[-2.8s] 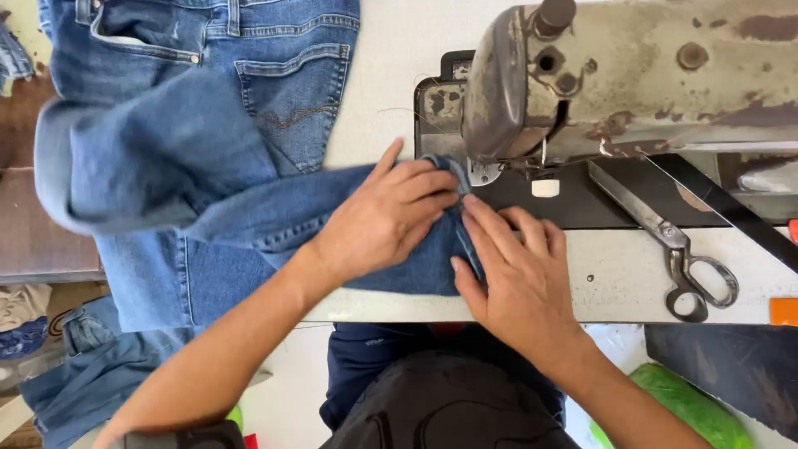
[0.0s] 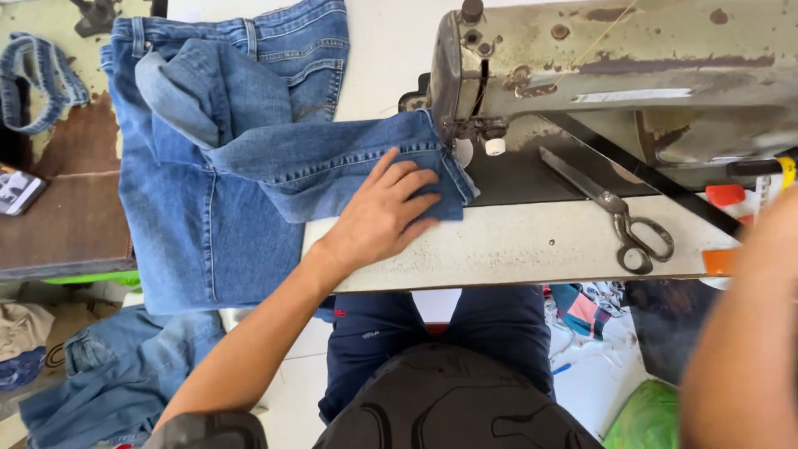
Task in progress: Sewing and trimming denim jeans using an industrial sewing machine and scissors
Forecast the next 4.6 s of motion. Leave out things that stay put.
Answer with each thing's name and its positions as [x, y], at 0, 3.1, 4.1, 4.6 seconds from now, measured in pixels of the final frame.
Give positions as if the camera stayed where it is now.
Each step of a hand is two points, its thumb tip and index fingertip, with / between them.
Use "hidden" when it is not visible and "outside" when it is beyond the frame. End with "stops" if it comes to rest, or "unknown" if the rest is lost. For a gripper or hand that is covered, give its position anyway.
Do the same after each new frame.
blue denim jeans: [249, 156] [237, 151] [217, 187] [222, 200]
large metal scissors: [614, 205] [614, 205] [444, 237] [569, 186]
left hand: [435, 213]/[435, 198] [385, 182]/[379, 167] [353, 207]/[347, 184] [352, 268]/[347, 258]
right hand: [764, 161]/[776, 139] [665, 236]/[666, 210] [467, 294]/[451, 253] [510, 244]/[505, 221]

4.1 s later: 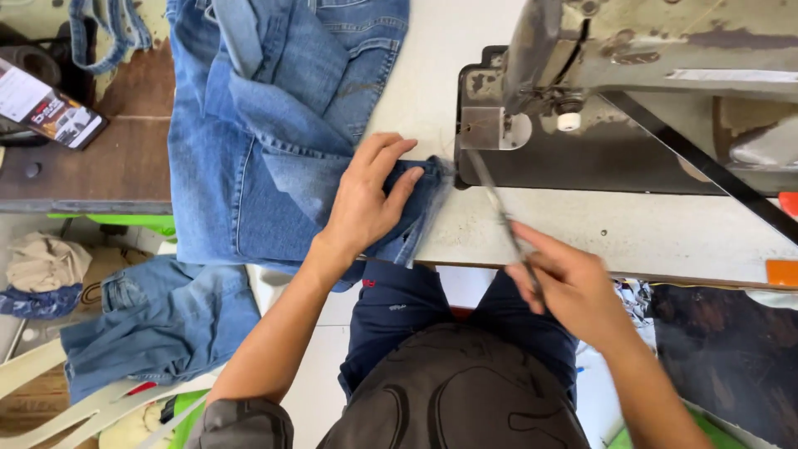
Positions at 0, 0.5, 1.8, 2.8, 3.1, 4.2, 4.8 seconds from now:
blue denim jeans: [287, 131] [289, 146] [286, 134] [297, 150] [314, 142] [297, 131] [311, 142]
large metal scissors: [501, 212] [641, 171] stops
left hand: [417, 168]/[414, 144] [406, 231]/[402, 221] [438, 196]/[426, 184] [280, 154]/[272, 136] [308, 50]/[301, 106] [105, 200]/[34, 183] [480, 178]/[474, 194]
right hand: [521, 271]/[508, 228] [575, 224]/[575, 199] [444, 192]/[437, 192] [508, 256]/[505, 268] [535, 171]/[480, 210] [492, 198]/[477, 192] [468, 250]/[454, 238]

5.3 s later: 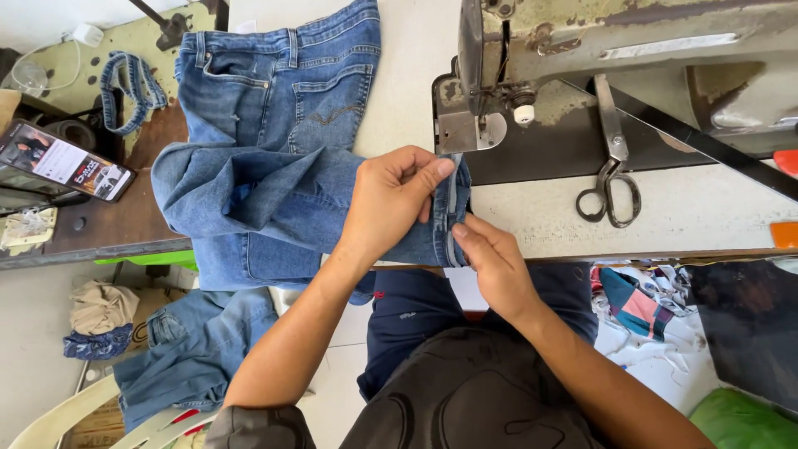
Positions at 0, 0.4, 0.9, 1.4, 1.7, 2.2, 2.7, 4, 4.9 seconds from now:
blue denim jeans: [281, 168] [273, 169] [268, 152] [271, 140] [264, 136] [260, 129] [256, 139] [267, 137] [295, 115]
left hand: [447, 161]/[445, 177] [443, 153]/[429, 148] [428, 205]/[433, 207] [465, 150]/[456, 148] [465, 155]/[455, 154] [454, 141]/[453, 142] [462, 164]/[468, 166] [459, 175]/[459, 161] [450, 182]/[451, 179]
right hand: [464, 231]/[442, 226] [450, 226]/[444, 237] [435, 226]/[445, 245] [520, 160]/[517, 147] [487, 124]/[492, 123] [510, 122]/[523, 129] [459, 210]/[455, 206] [467, 181]/[459, 181] [460, 194]/[458, 191]

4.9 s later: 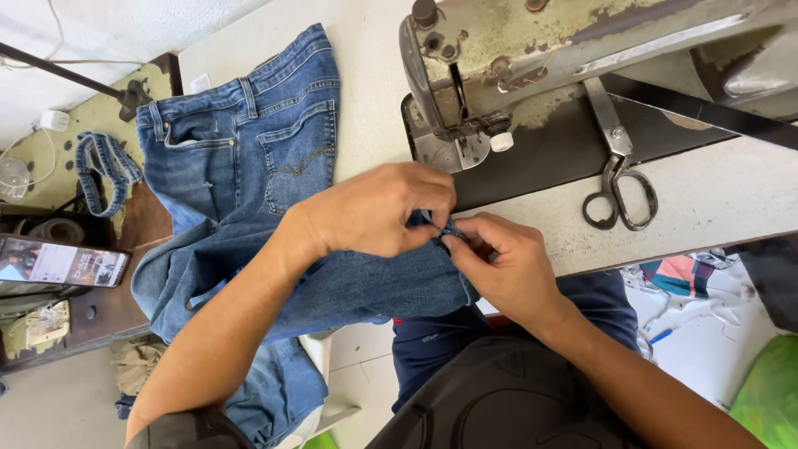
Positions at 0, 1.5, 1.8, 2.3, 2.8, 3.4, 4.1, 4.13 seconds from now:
blue denim jeans: [249, 200] [247, 216] [287, 224] [280, 216] [241, 214] [265, 174] [281, 148] [281, 148]
left hand: [436, 231]/[436, 230] [441, 222]/[435, 224] [438, 208]/[444, 211] [418, 215]/[432, 218] [455, 192]/[449, 185] [451, 170]/[462, 168] [435, 178]/[432, 194] [436, 177]/[433, 192]
right hand: [451, 236]/[448, 233] [455, 240]/[458, 231] [456, 220]/[460, 217] [456, 224]/[455, 222] [462, 218]/[458, 198] [472, 227]/[458, 196] [473, 226]/[462, 203] [472, 226]/[462, 204]

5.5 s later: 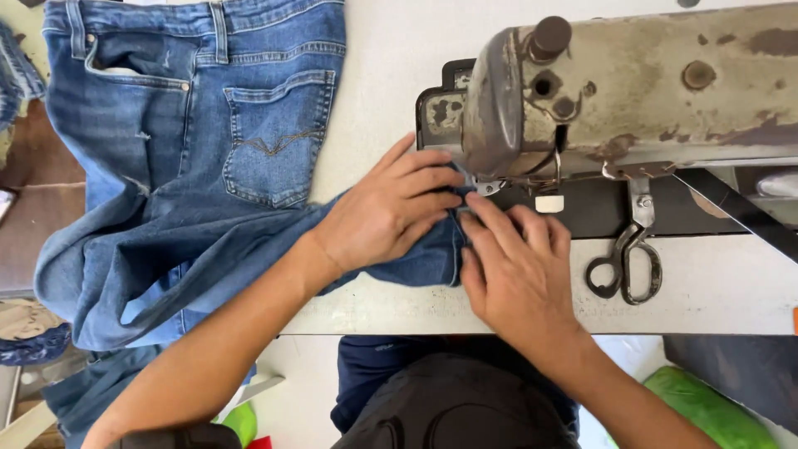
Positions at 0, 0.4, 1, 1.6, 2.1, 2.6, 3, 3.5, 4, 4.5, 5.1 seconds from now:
blue denim jeans: [199, 187] [194, 180] [195, 181] [189, 188] [189, 185] [188, 215] [190, 233] [172, 244] [207, 228] [210, 226] [225, 229]
left hand: [444, 214]/[462, 203] [454, 188]/[465, 178] [460, 182]/[461, 177] [458, 179]/[460, 174] [457, 172]/[463, 164] [462, 209]/[463, 177] [433, 223]/[441, 223] [284, 252]/[288, 236] [449, 263]/[434, 244] [457, 266]/[459, 258] [472, 254]/[456, 247]
right hand: [466, 250]/[463, 217] [475, 229]/[471, 194] [478, 224]/[472, 191] [511, 151]/[514, 165] [751, 191]/[729, 200] outside [450, 264]/[468, 240] [466, 242]/[467, 258] [411, 337]/[419, 315] [397, 352]/[405, 284] [500, 282]/[497, 250]

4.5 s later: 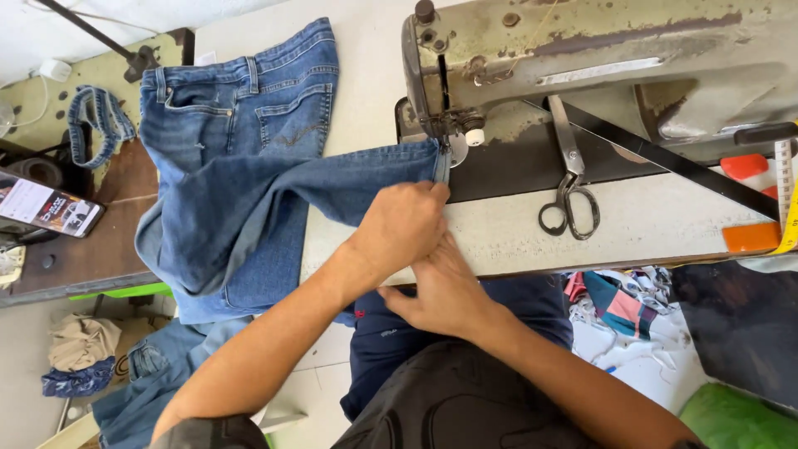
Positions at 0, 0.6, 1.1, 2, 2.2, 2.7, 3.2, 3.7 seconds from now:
blue denim jeans: [249, 175] [259, 162] [253, 166] [244, 167] [245, 169] [249, 165] [263, 162] [254, 168]
left hand: [433, 209]/[433, 202] [432, 179]/[424, 183] [430, 179]/[426, 185] [433, 192]/[442, 175] [432, 189]/[442, 174] [448, 208]/[440, 189] [420, 178]/[423, 185] [448, 187]/[443, 182]
right hand: [390, 284]/[394, 229] [461, 209]/[454, 180] [455, 201]/[448, 183] [453, 205]/[445, 181] [454, 204]/[444, 181] [460, 197]/[448, 175] [464, 204]/[457, 184] [461, 209]/[451, 195]

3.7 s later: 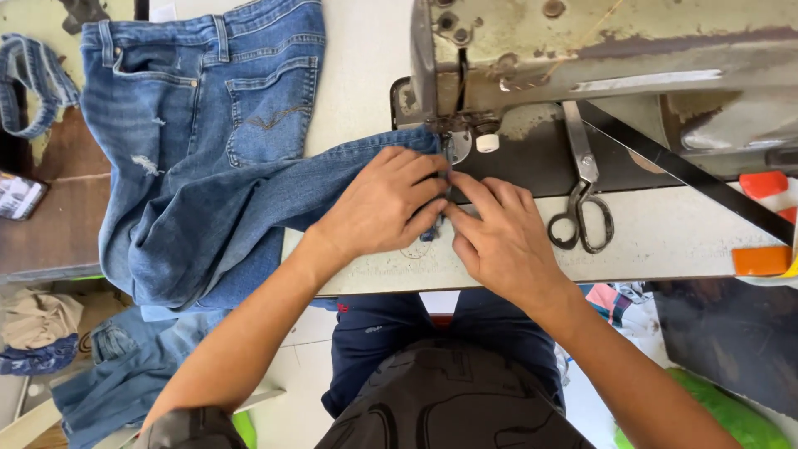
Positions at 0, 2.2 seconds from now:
left hand: [447, 200]/[441, 192] [429, 208]/[423, 200]
right hand: [460, 222]/[448, 204] outside

